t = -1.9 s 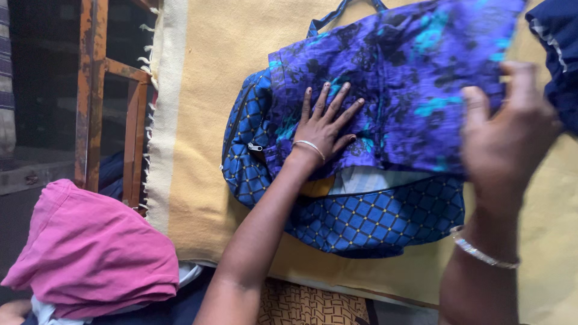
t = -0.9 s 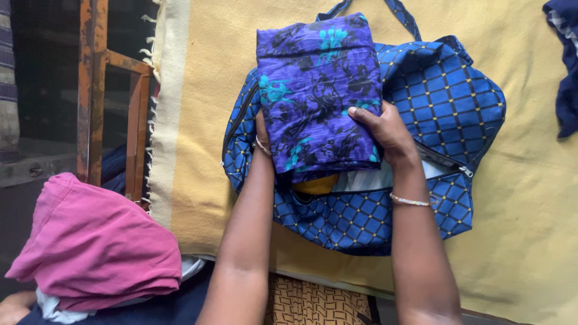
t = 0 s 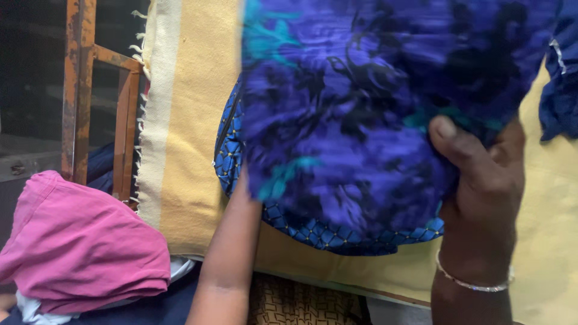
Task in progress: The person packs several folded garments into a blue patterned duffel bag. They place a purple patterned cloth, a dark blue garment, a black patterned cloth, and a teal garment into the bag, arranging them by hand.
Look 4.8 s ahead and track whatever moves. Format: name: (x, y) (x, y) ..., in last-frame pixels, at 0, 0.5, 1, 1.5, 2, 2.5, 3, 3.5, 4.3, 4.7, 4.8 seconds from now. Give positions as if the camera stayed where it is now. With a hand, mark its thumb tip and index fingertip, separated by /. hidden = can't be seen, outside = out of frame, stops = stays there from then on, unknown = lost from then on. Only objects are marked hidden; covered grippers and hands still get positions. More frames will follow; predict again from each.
purple floral cloth: (379, 99) (311, 121) (308, 133) (314, 167) (310, 175) (304, 162) (318, 149) (322, 136) (321, 126) (318, 132) (311, 142)
blue patterned duffel bag: (343, 230) (343, 230) (343, 230) (343, 230) (351, 143) (350, 132) (353, 119) (354, 129) (352, 133) (348, 137) (346, 137)
left hand: (275, 99)/(305, 95) (262, 111)/(301, 106) (252, 98)/(292, 96) (290, 162)/(325, 142) (304, 138)/(296, 100) (284, 66)/(295, 41) (298, 69)/(309, 42) (264, 87)/(270, 58) (294, 159)/(289, 154) (287, 209)/(284, 211) (287, 217)/(290, 216)
right hand: (436, 131)/(454, 78) (342, 148)/(354, 119) (343, 160)/(360, 133) (357, 137)/(353, 89) (338, 173)/(334, 165) (324, 137)/(319, 120) (305, 72)/(312, 64) (280, 149)/(284, 117) (319, 107)/(313, 106) (283, 135)/(292, 140) (274, 155)/(268, 143)

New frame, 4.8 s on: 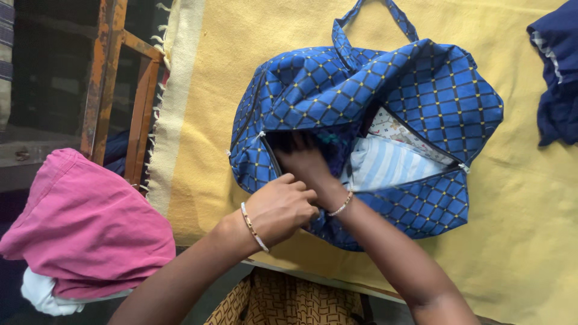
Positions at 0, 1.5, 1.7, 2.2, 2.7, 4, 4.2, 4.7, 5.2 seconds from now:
purple floral cloth: (323, 146) (316, 157) (313, 152) (307, 155) (301, 154) (301, 154) (305, 157) (295, 154) (307, 151)
blue patterned duffel bag: (364, 143) (354, 127) (354, 127) (354, 127) (354, 127) (354, 127) (354, 127) (354, 127) (346, 138)
left hand: (304, 219)/(307, 218) (302, 116)/(298, 97) (300, 115)/(295, 97) (292, 114)/(287, 98) (296, 117)/(294, 100) (296, 174)/(293, 139) (296, 175)/(293, 138) (295, 177)/(288, 138) (297, 175)/(291, 144)
right hand: (287, 158)/(280, 145) (304, 122)/(307, 106) (333, 114)/(336, 101) (317, 115)/(325, 101) (294, 121)/(297, 105) (297, 122)/(306, 104) (310, 119)/(322, 99) (303, 134)/(314, 127) (350, 126)/(353, 122)

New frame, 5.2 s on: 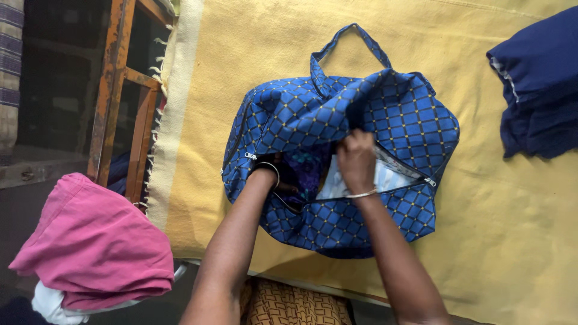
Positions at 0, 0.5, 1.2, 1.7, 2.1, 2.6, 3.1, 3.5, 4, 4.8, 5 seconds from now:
purple floral cloth: (303, 170) (306, 170) (336, 120) stops
blue patterned duffel bag: (339, 161) (343, 165) (352, 167) (375, 129) (377, 108) (385, 120) (373, 111) stops
left hand: (293, 193)/(286, 163) (296, 194)/(282, 149) (309, 71)/(301, 87) (287, 15)/(298, 47) (365, 56)/(351, 54) (370, 196)/(345, 189) (397, 154)/(402, 122) (389, 194)/(414, 132) (394, 195)/(414, 135) stops
right hand: (342, 146)/(345, 142) (425, 133)/(421, 120) (447, 168)/(488, 148) (530, 129)/(531, 118) (522, 103)/(526, 88) (458, 187)/(460, 183) (402, 164)/(425, 110) (396, 165)/(421, 116) (399, 166)/(422, 119) (402, 164)/(430, 115) (402, 162)/(429, 116)

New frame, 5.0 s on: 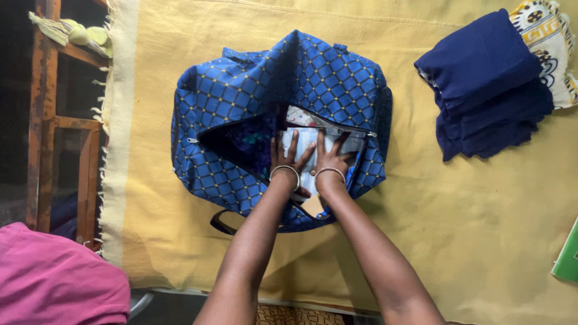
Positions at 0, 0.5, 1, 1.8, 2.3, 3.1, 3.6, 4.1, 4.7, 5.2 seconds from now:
navy garment with checkered piece: (483, 85) (483, 85) (483, 85) (477, 104) (489, 104) (498, 130) (432, 127) (335, 131) (323, 142) (340, 127)
left hand: (307, 199)/(314, 143) (300, 195)/(306, 142) (423, 143)/(427, 121) (401, 156)/(416, 132) (401, 151)/(417, 127) (424, 201)/(425, 195) (313, 132)/(328, 125) (279, 149)/(297, 142) (276, 148)/(295, 141) (280, 141)/(302, 135)
right hand: (313, 173)/(321, 130) (309, 168)/(314, 132) (476, 119)/(470, 115) (489, 97)/(486, 104) (491, 108)/(503, 111) (502, 159)/(520, 141) (386, 173)/(398, 157) (285, 183)/(294, 156) (291, 177)/(302, 152) (344, 141)/(349, 130)

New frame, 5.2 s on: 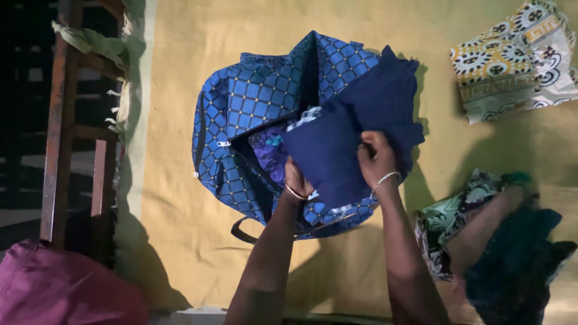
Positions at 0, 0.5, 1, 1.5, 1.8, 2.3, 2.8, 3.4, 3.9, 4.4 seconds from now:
navy garment with checkered piece: (354, 131) (350, 126) (348, 127) (347, 130) (348, 129) (347, 133) (345, 141) (323, 149) (329, 146) (317, 156)
left hand: (297, 149)/(317, 143) (295, 146)/(316, 140) (293, 150)/(314, 147) (292, 153)/(315, 147) (294, 153)/(315, 148) (292, 156)/(316, 150) (294, 157)/(316, 151) (280, 172)/(302, 165) (253, 157)/(281, 153) (231, 183)/(260, 170)
right hand: (358, 146)/(362, 134) (307, 165)/(331, 128) (308, 164)/(324, 130) (309, 167)/(322, 133) (307, 167)/(321, 132) (327, 151)/(335, 128) (313, 169)/(331, 145) (274, 228)/(261, 199) (293, 215)/(293, 180) (258, 234)/(242, 200)

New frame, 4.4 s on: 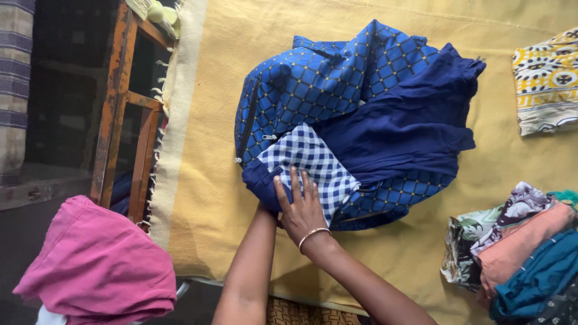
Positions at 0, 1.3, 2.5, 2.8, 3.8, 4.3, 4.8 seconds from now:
navy garment with checkered piece: (357, 143) (387, 132) (375, 166) (385, 159) (388, 157) (307, 146) (296, 147)
left hand: (260, 155)/(290, 146) (310, 138)/(318, 136) (340, 138)/(349, 142) (306, 106)/(306, 98) (285, 144)/(281, 121) unknown
right hand: (283, 211)/(276, 174) (347, 173)/(363, 132) (406, 173)/(398, 172) (413, 168)/(418, 161) (415, 163)/(415, 164) (343, 143)/(340, 128) (326, 145)/(337, 125)

